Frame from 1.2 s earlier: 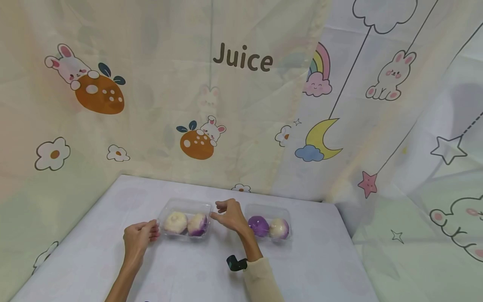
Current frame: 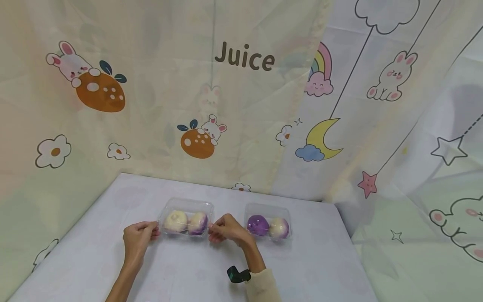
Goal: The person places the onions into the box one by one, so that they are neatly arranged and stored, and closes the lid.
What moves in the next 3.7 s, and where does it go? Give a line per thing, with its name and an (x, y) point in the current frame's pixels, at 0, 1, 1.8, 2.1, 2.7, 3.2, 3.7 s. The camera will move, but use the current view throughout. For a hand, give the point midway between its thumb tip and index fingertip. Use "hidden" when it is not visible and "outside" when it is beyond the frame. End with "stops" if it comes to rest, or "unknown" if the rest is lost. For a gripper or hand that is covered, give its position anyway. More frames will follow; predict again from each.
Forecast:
left hand: (155, 225) (157, 227) (160, 229) (160, 229) (161, 229) (162, 227) (166, 223)

